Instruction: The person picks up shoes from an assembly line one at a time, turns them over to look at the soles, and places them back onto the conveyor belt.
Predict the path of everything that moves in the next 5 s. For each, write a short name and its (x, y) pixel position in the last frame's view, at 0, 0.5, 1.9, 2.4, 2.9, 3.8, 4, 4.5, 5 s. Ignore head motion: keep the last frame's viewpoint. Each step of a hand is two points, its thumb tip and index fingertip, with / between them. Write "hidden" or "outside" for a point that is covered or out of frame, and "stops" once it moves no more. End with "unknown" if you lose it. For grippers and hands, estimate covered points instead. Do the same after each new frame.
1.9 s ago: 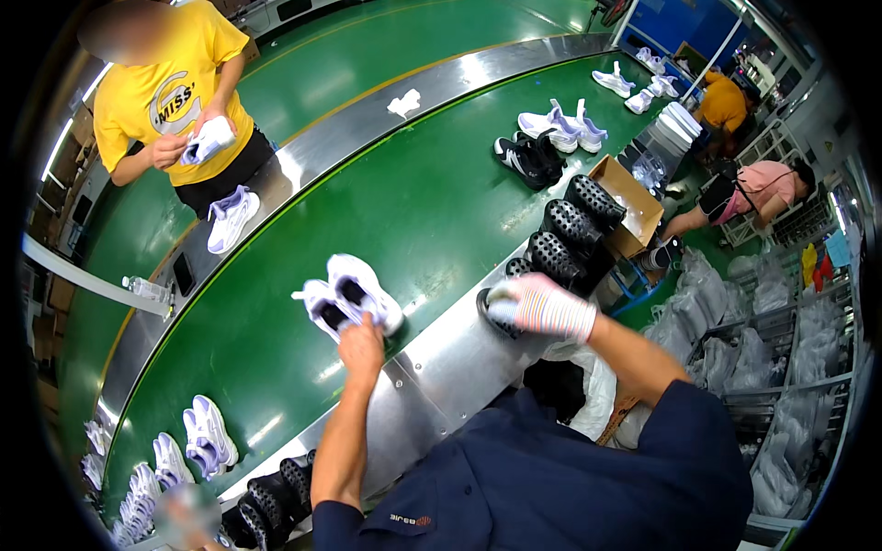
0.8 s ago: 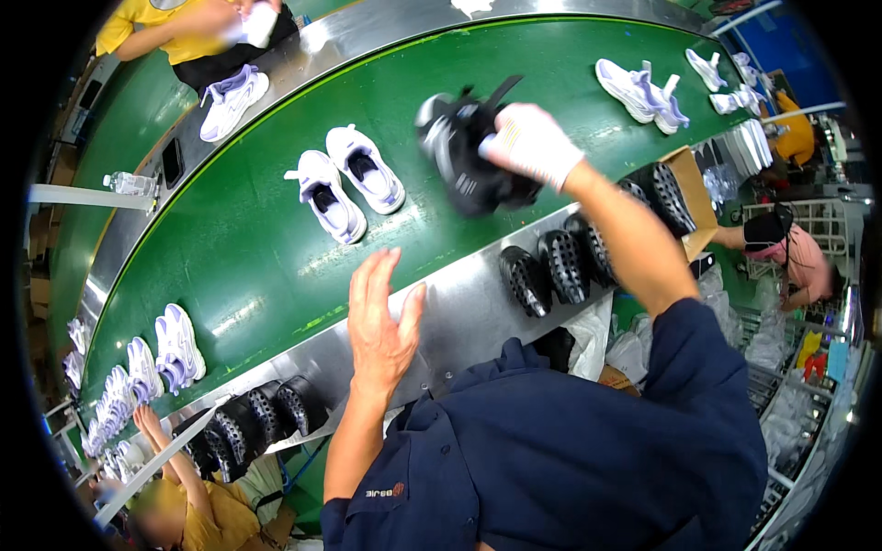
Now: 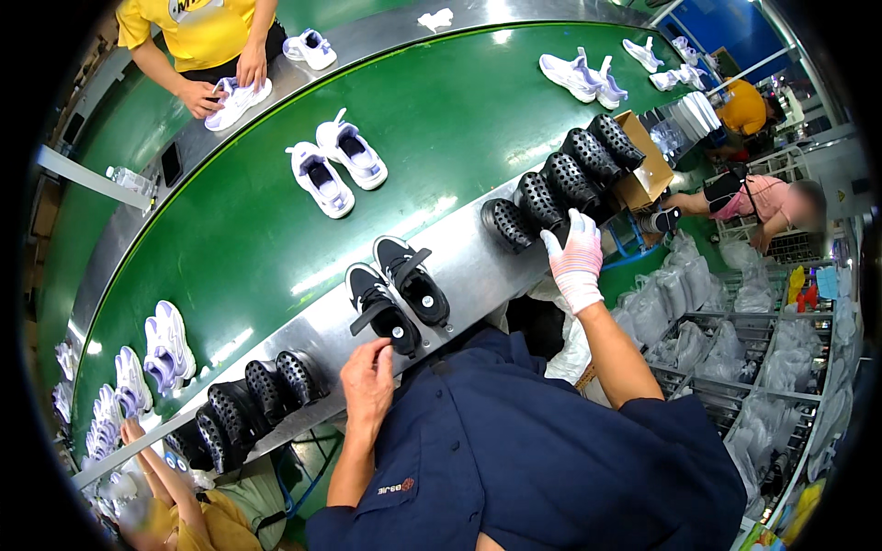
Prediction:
black sneaker with strap: (412, 280) (409, 280) (420, 256) (412, 265) (417, 259) (410, 274) stops
black perforated shoe insert: (267, 388) (267, 388) (267, 388) (267, 388) (267, 388) (267, 388) (267, 388) (259, 391) (396, 365)
left hand: (387, 349)/(385, 343) (433, 320)/(423, 297) (429, 262)/(406, 259) (417, 274)/(415, 246) (415, 277)/(394, 248) (414, 319)/(382, 302) (397, 330)/(372, 319) (282, 402)/(261, 408) (376, 335)/(362, 320)
right hand: (547, 234)/(573, 210) (555, 229)/(566, 215) (436, 285)/(442, 277) (429, 285)/(434, 274) (438, 273)/(443, 262) (439, 281)/(447, 273) (451, 279)/(464, 263) (409, 315)/(416, 310) (399, 378)/(395, 380)

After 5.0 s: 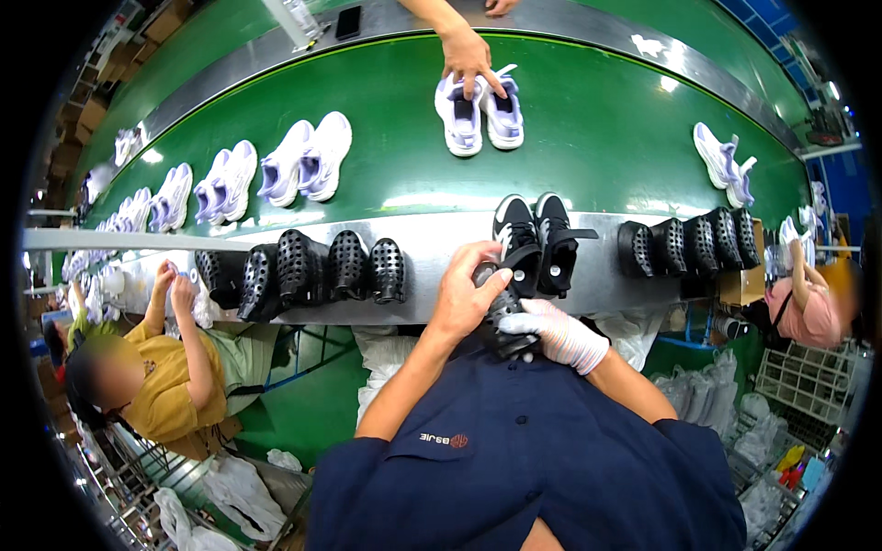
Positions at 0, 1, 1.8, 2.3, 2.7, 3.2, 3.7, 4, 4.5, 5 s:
black sneaker with strap: (515, 240) (513, 249) (511, 247) (514, 245) (506, 248) (509, 243) (504, 233) (501, 234) (502, 270) (504, 268)
left hand: (504, 273)/(497, 253) (527, 244)/(515, 247) (508, 275)/(499, 237) (499, 276)/(498, 239) (496, 275)/(488, 261) (489, 267)/(484, 250) (511, 260)/(521, 246) (511, 276)/(512, 270) (493, 290)/(485, 280) (452, 283)/(471, 243)
right hand: (505, 324)/(492, 324) (513, 285)/(526, 279) (517, 278)/(535, 262) (521, 266)/(534, 245) (528, 265)/(518, 253) (519, 268)/(504, 259) (543, 216)/(532, 225) (539, 213)/(530, 225) (534, 265)/(532, 259) (528, 297)/(524, 288)

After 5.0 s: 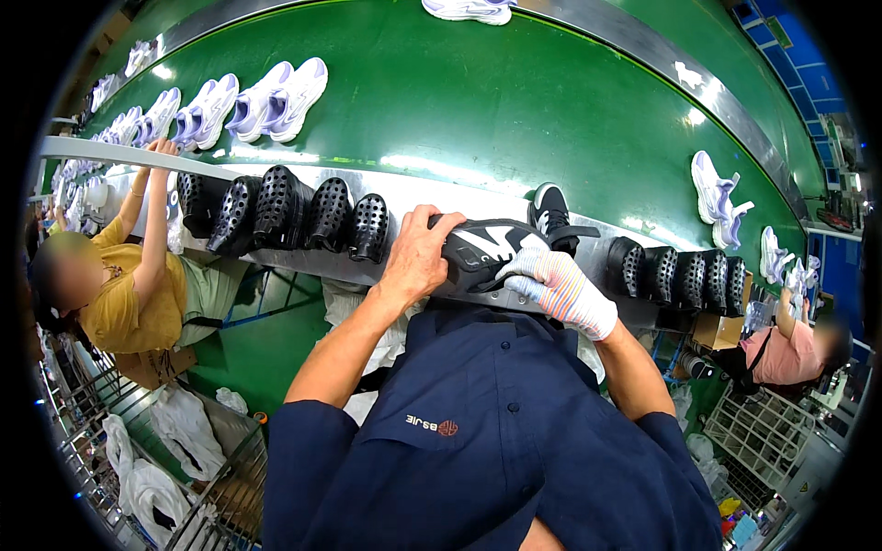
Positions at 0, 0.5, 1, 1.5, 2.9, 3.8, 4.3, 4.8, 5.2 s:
black sneaker with strap: (489, 252) (473, 269) (470, 285) (462, 223) (478, 226) stops
black sneaker with strap: (554, 220) (554, 220) (554, 220) (554, 220) (567, 236) (562, 244) (570, 239) (564, 239) (561, 238)
left hand: (431, 256)/(460, 218) (448, 256)/(485, 236) (442, 267)/(488, 235) (448, 243)/(436, 237) (522, 251)/(527, 243) (532, 263)/(521, 265) (534, 247)/(521, 256) stops
right hand: (508, 288)/(505, 278) (493, 283)/(495, 274) (474, 284)/(488, 278) (469, 259)/(488, 247) (535, 258)/(546, 238) (516, 267)/(524, 274) (570, 240)/(561, 252) (554, 235)/(554, 243) (548, 250)/(544, 259)

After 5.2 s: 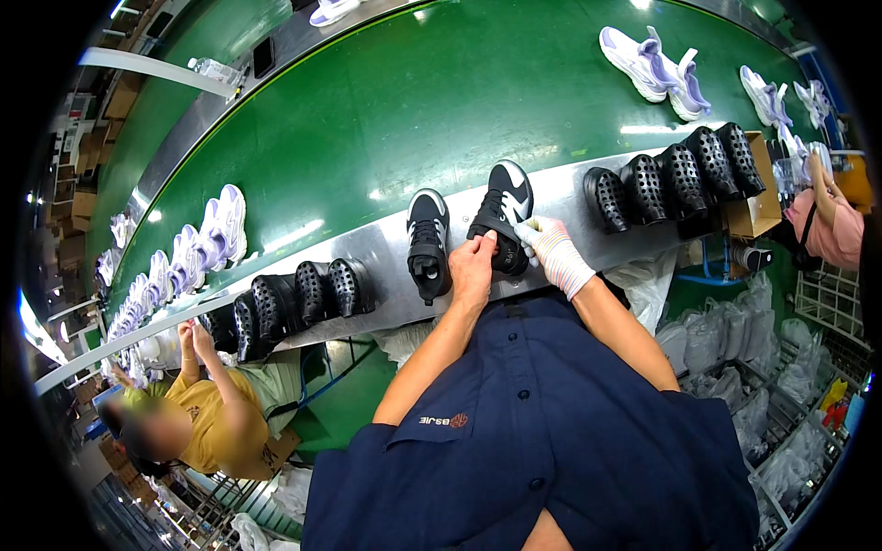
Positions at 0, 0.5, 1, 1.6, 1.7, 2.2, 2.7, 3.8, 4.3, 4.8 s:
black sneaker with strap: (429, 244) (429, 244) (429, 244) (429, 244) (429, 244) (429, 244) (418, 223) (334, 18) stops
black sneaker with strap: (503, 216) (503, 214) (505, 215) (509, 212) (513, 211) (503, 223) (466, 209) (360, 3) stops
white and lilac sneaker: (635, 62) (635, 62) (635, 62) (635, 62) (635, 62) (635, 62) (635, 62) (529, 59) (420, 223) (420, 223)
white and lilac sneaker: (685, 85) (685, 85) (685, 85) (685, 85) (685, 85) (685, 85) (685, 85) (587, 85) (479, 231) (479, 231)
left hand: (492, 233)/(496, 246) (492, 233)/(495, 247) (494, 236)/(497, 248) (507, 241)/(502, 247) (512, 245)/(505, 245) (475, 281)/(473, 270) (475, 262)/(458, 250) (438, 265)/(427, 249) (413, 268)/(391, 241) (466, 266)/(464, 238)
right hand: (514, 226)/(516, 235) (512, 233)/(522, 239) (515, 238)/(521, 242) (523, 241)/(529, 233) (531, 243)/(538, 231) (521, 249)/(533, 247) (502, 264)/(509, 252) (560, 88)/(565, 88) (562, 244)/(576, 222) (641, 240)/(660, 222)

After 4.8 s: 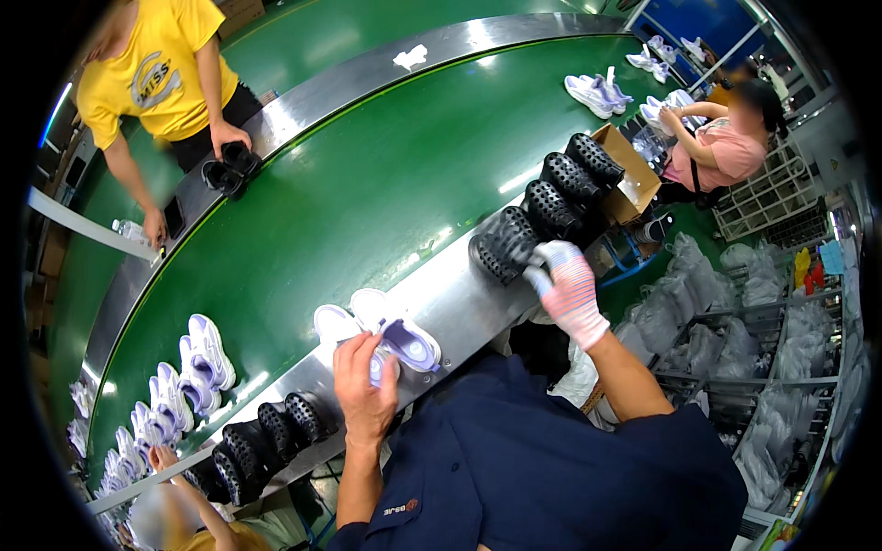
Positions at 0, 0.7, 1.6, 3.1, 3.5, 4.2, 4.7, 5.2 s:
white and lilac sneaker: (347, 337) (347, 337) (347, 337) (347, 337) (347, 337) (370, 321) (367, 325) (371, 331)
white and lilac sneaker: (397, 331) (387, 323) (417, 299) (395, 311) stops
black perforated shoe insert: (515, 240) (438, 354) (431, 303) hidden hidden hidden hidden hidden
black perforated shoe insert: (277, 428) (277, 428) (277, 428) (274, 430) (345, 364) (423, 374) (407, 327) hidden
left hand: (391, 359)/(379, 337) (393, 334)/(378, 316) (424, 314)/(395, 283) (289, 439)/(272, 446) (369, 408)/(339, 406) (390, 347)/(389, 339) (386, 329)/(385, 325) (383, 341)/(375, 334)
right hand: (529, 276)/(538, 254) (458, 366)/(479, 353) (440, 305)/(445, 295) (422, 331)/(434, 322) (360, 366)/(353, 362) (432, 391)/(445, 360) (416, 336)/(429, 328) (406, 344)/(405, 332)

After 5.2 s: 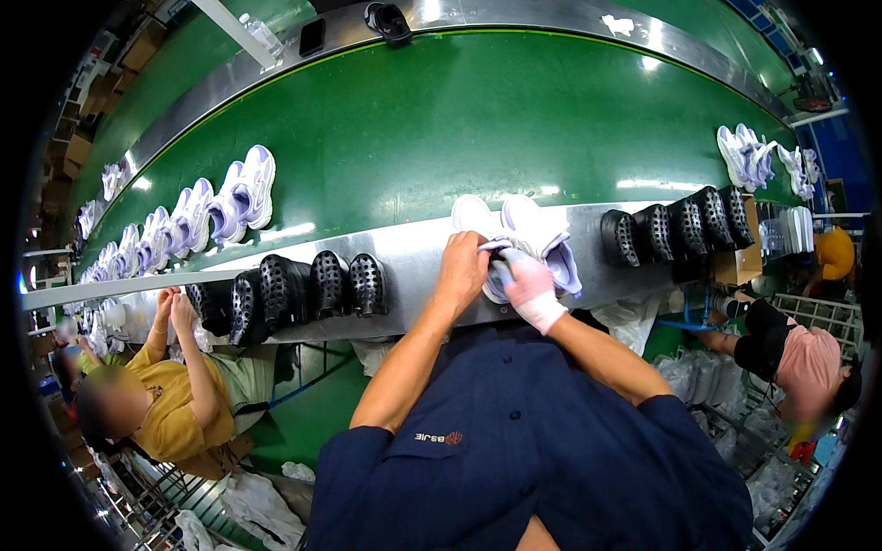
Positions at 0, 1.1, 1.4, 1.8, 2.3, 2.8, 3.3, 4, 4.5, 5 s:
white and lilac sneaker: (480, 237) (486, 240) (487, 237) (480, 246) (477, 262) (472, 275) (472, 299) (458, 267) (450, 245) (452, 252)
white and lilac sneaker: (540, 240) (540, 240) (540, 240) (540, 240) (540, 240) (540, 240) (540, 240) (537, 229) (527, 255) (539, 241)
left hand: (486, 252)/(481, 241) (471, 271)/(461, 250) (488, 270)/(495, 253) (468, 282)/(455, 261) (434, 286)/(442, 246) (436, 280)/(455, 239) (438, 295)/(460, 253) (430, 295)/(417, 267) (457, 289)/(453, 277) (539, 259)/(521, 258)
right hand: (504, 268)/(507, 256) (482, 255)/(477, 240) (504, 224)/(509, 228) (490, 246)/(490, 236) (504, 298)/(496, 285) (486, 297)/(484, 288) (469, 304)/(479, 296) (535, 256)/(533, 246) (524, 280)/(542, 279) (516, 280)/(531, 274)

